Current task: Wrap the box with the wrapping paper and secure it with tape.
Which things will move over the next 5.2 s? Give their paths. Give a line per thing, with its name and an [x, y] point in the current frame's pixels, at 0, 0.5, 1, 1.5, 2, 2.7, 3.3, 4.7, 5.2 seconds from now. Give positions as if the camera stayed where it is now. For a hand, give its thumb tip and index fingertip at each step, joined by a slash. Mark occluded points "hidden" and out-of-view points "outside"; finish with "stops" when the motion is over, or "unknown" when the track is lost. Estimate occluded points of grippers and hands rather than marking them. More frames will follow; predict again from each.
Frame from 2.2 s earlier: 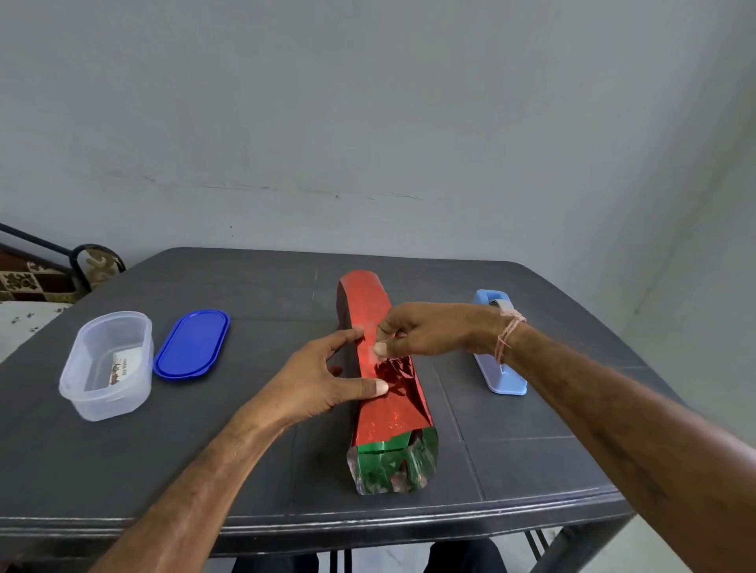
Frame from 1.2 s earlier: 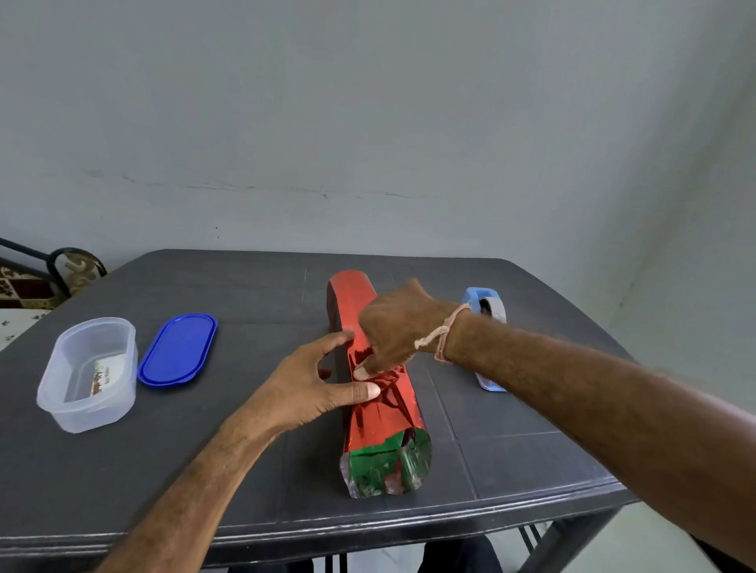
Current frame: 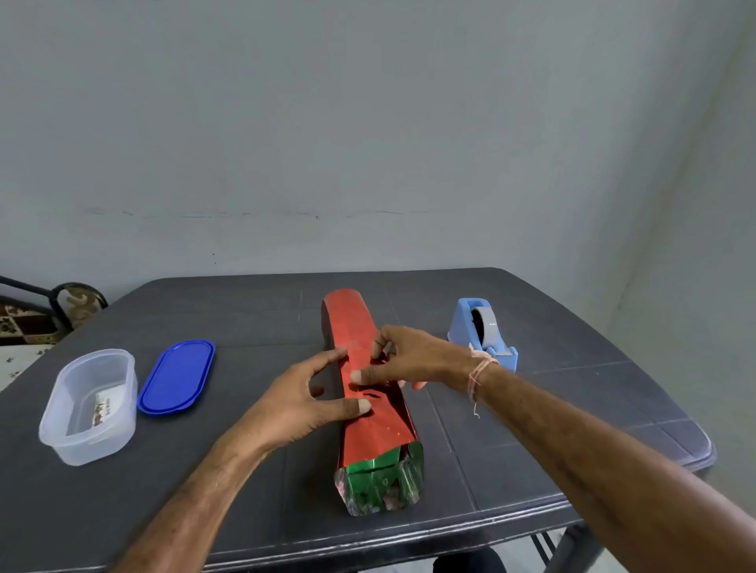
strip of clear tape: hidden hidden hidden [356, 386] [353, 402] [352, 401] [353, 400] [350, 403] [359, 404]
strip of clear tape: hidden hidden hidden hidden hidden hidden [506, 353] [505, 378] [370, 315]
left hand: [371, 402]/[349, 339] [372, 404]/[352, 338] [370, 392]/[351, 340] [348, 343]/[350, 343] [351, 348]/[351, 330] [352, 334]/[357, 316] [352, 333]/[355, 313] [352, 336]/[354, 317] [351, 337]/[350, 318]
right hand: [352, 374]/[374, 361] [357, 379]/[375, 362] [362, 357]/[379, 355] [376, 337]/[380, 342] [377, 355]/[378, 354] [500, 324]/[511, 331] [501, 344]/[505, 347] [502, 382]/[497, 389] [378, 310]/[382, 327]

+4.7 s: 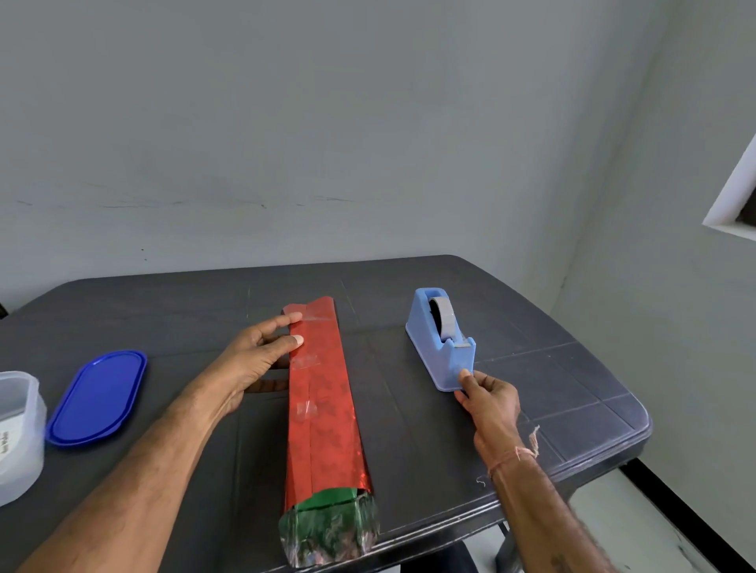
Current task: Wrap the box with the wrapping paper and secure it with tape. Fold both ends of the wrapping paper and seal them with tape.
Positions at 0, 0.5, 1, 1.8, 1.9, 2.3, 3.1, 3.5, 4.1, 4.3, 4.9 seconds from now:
box wrapped in red foil paper: [321, 416] [327, 408] [331, 406] [334, 403] [331, 405] [334, 405] [330, 401] [325, 399] [349, 407] [359, 408] [321, 318]
strip of clear tape: [306, 410] [315, 411] [322, 410] [322, 413] [320, 413] [323, 413] [317, 412] [313, 412] [362, 394] hidden hidden
strip of clear tape: [464, 369] [323, 315] [298, 317] [294, 328] [294, 329] [310, 325] [305, 327] [303, 327] [317, 323] hidden hidden
left hand: [305, 337]/[306, 316] [303, 339]/[302, 318] [302, 337]/[300, 313] [304, 339]/[303, 314] [303, 339]/[302, 314] [304, 340]/[303, 316] [302, 340]/[292, 310] [304, 339]/[272, 317] [318, 328]/[290, 356] [325, 354]/[268, 356] [311, 289]/[293, 255]
right hand: [461, 373]/[457, 381] [332, 308]/[337, 327] [295, 314]/[311, 325] unknown

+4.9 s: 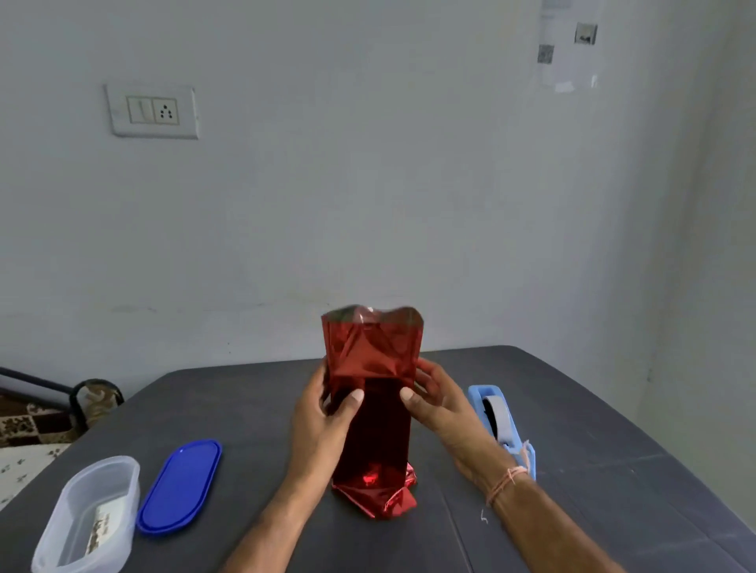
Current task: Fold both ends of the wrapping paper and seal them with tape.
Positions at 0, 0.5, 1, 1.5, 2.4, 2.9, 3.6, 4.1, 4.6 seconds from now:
box wrapped in red foil paper: [373, 419] [384, 433] [381, 433] stops
left hand: [365, 391]/[351, 360] [367, 410]/[347, 364] [370, 411]/[360, 364] [364, 432]/[375, 382] [362, 382]/[363, 359] [356, 375]/[356, 360] [360, 378]/[362, 365] [362, 381]/[366, 362] [367, 372]/[373, 359]
right hand: [401, 395]/[406, 366] [399, 413]/[408, 369] [393, 417]/[406, 357] [400, 431]/[392, 364] [390, 413]/[381, 367] [393, 390]/[387, 372] [383, 385]/[382, 366] [397, 379]/[391, 372] [412, 378]/[414, 342]

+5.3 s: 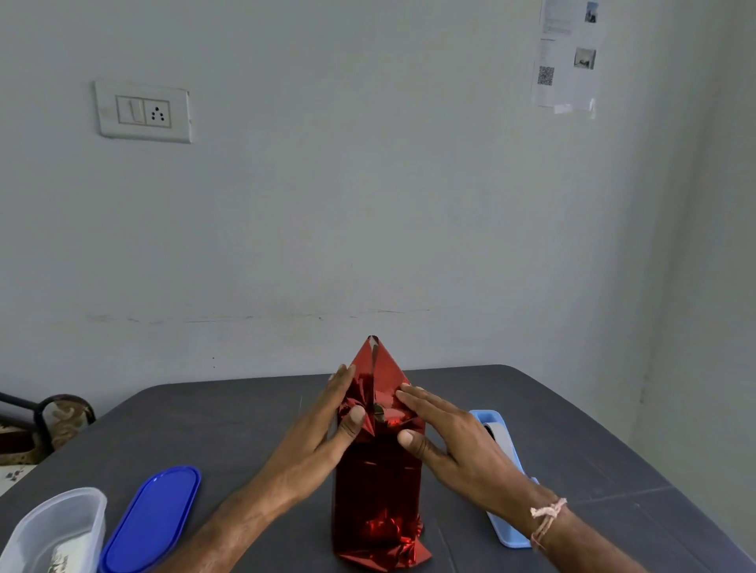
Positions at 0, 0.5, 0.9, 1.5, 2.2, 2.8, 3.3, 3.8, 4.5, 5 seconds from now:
left hand: [363, 411]/[355, 359] [346, 372]/[350, 339] [382, 379]/[385, 391] [341, 359]/[343, 351] [359, 394]/[366, 368] [375, 433]/[362, 363] [385, 463]/[370, 372] [385, 464]/[377, 378] stops
right hand: [399, 433]/[397, 385] [390, 457]/[381, 395] [391, 471]/[378, 393] [388, 483]/[374, 396] [381, 466]/[378, 384] [389, 439]/[378, 400] [404, 392]/[382, 404] [375, 335]/[380, 346] [376, 320]/[374, 339] [406, 316]/[396, 330]

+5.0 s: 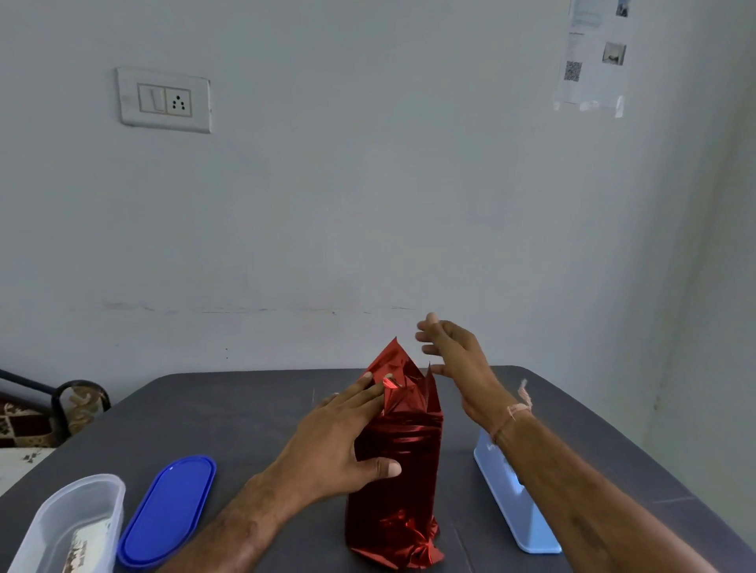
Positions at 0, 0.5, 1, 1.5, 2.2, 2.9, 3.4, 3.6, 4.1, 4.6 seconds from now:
box wrapped in red foil paper: [395, 463] [398, 466] [400, 467] [401, 465] [400, 465] [398, 463] [397, 461] [398, 460] [400, 462] [406, 474]
left hand: [406, 466]/[395, 378] [408, 437]/[395, 375] [395, 422]/[408, 402] [407, 440]/[399, 413] [394, 412]/[367, 370] [389, 415]/[386, 383] [386, 368]/[404, 357] [386, 358]/[389, 358] [395, 404]/[354, 334] [408, 458]/[383, 374]
right hand: [431, 314]/[417, 327] [423, 425]/[428, 397] [420, 426]/[419, 404] [418, 438]/[426, 407] [419, 422]/[423, 392] [417, 422]/[434, 352] [429, 385]/[407, 357] [431, 396]/[405, 367] [417, 377]/[423, 370] [424, 385]/[427, 376]

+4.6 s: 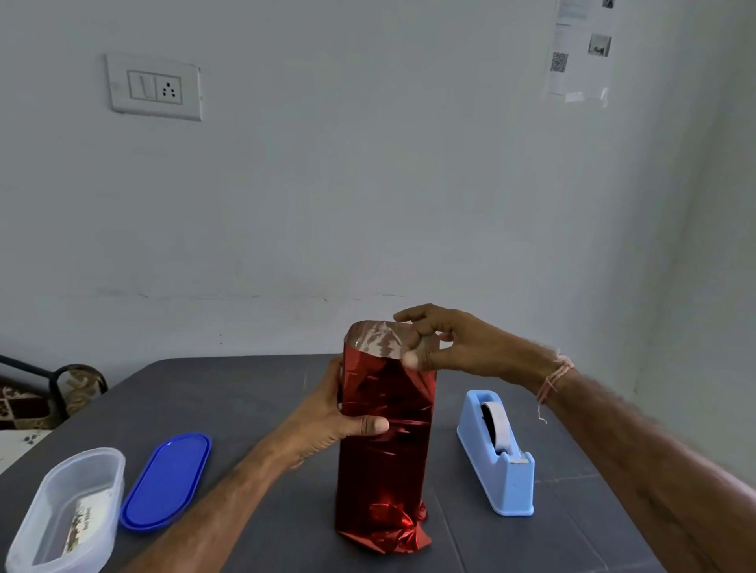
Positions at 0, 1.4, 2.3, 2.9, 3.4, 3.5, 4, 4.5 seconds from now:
box wrapped in red foil paper: [386, 441] [389, 456] stops
left hand: [389, 427]/[368, 353] [381, 435]/[381, 370] [388, 414]/[387, 379] [373, 361]/[396, 346] [378, 344]/[387, 343] [376, 338]/[379, 313] [386, 395]/[368, 350] [405, 446]/[377, 358]
right hand: [403, 360]/[407, 352] [408, 426]/[411, 365] [404, 423]/[408, 358] [405, 425]/[412, 358] [397, 437]/[397, 367] [394, 440]/[393, 371] [396, 450]/[392, 378] [397, 454]/[397, 391]

